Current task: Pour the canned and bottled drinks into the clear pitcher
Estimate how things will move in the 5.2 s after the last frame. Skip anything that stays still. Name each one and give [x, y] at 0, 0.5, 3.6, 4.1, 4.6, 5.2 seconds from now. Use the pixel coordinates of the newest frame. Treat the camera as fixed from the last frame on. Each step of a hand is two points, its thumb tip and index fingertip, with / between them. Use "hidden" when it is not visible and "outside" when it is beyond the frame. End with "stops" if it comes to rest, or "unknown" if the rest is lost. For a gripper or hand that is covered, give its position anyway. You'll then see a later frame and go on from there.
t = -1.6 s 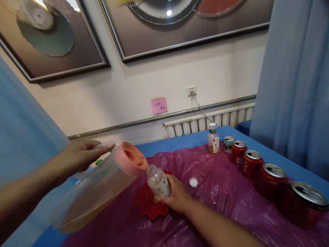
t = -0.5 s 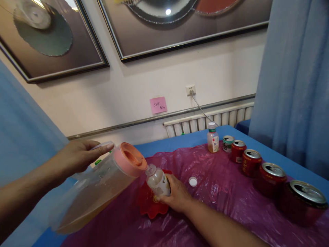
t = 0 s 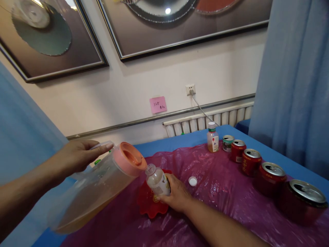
clear pitcher with orange lid: [98, 188] [98, 188] [111, 193] [109, 200] [103, 203] [103, 203]
small bottle with white and yellow label: [157, 182] [157, 182] [159, 183] [162, 180] [165, 179] [157, 179]
left hand: [114, 145]/[94, 158] [115, 144]/[98, 158] [84, 178]/[80, 198] [78, 203]/[80, 220] [97, 234]/[83, 231] [165, 183]/[157, 174]
right hand: [159, 200]/[161, 176] [159, 201]/[160, 177] [159, 201]/[161, 178] [160, 196]/[163, 176] [161, 193]/[167, 174] [163, 192]/[163, 171]

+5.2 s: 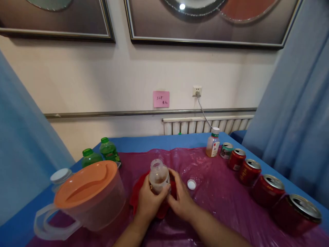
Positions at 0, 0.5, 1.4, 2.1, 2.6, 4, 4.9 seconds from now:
small bottle with white and yellow label: [159, 178] [154, 178] [159, 183] [162, 185] [164, 188] stops
white bottle cap: [191, 184] [191, 184] [179, 166] [164, 170] [166, 176] [164, 176] [163, 177]
left hand: [167, 183]/[158, 173] [162, 183]/[153, 172] [164, 191]/[157, 172] [164, 197]/[161, 175] [166, 201]/[164, 178] stops
right hand: [166, 193]/[167, 170] [190, 166]/[191, 162] [179, 167]/[181, 162] [164, 175]/[167, 167] [165, 184]/[168, 171] [168, 181]/[172, 167] [170, 181]/[172, 169]

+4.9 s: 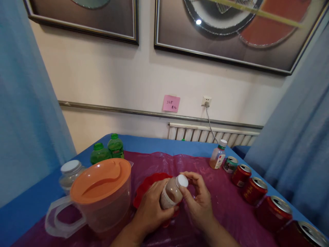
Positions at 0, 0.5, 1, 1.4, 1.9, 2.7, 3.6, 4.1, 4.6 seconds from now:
small bottle with white and yellow label: [172, 193] [172, 190] [218, 167] [225, 166] stops
white bottle cap: [182, 181] [182, 180] [226, 153] [231, 153] stops
small bottle with pink fruit label: [71, 179] [71, 179] [71, 179] [71, 179] [71, 179] [71, 179] [69, 190] [123, 192] [185, 195]
white bottle cap: [70, 166] [70, 166] [70, 166] [70, 166] [70, 166] [70, 166] [71, 170] [132, 171] [189, 171]
left hand: [172, 207]/[173, 181] [170, 202]/[169, 178] [167, 194]/[168, 179] [168, 193]/[171, 184] [168, 194]/[173, 189] outside [85, 192]/[70, 189] unknown
right hand: [182, 187]/[185, 175] [167, 204]/[173, 180] [216, 164]/[222, 160] [223, 162]/[230, 159] [211, 191]/[211, 179] outside outside [202, 214]/[196, 211] [198, 182]/[192, 180]

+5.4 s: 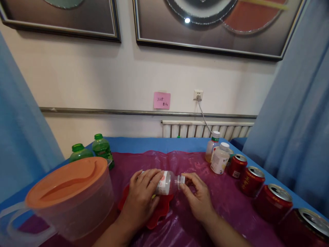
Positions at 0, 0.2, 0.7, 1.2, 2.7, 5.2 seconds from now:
small bottle with pink fruit label: [161, 183] [160, 183] [161, 184] [157, 177] [171, 172] [152, 178]
white bottle cap: [181, 182] [180, 182] [181, 183] [185, 179] hidden [196, 205]
left hand: [152, 192]/[164, 175] [153, 192]/[164, 176] [153, 193]/[164, 176] [153, 187]/[153, 168] [149, 191]/[150, 172] unknown
right hand: [181, 186]/[180, 178] [182, 186]/[180, 177] [180, 190]/[181, 173] [183, 181]/[183, 175] [162, 188]/[170, 174] [151, 196]/[157, 178]

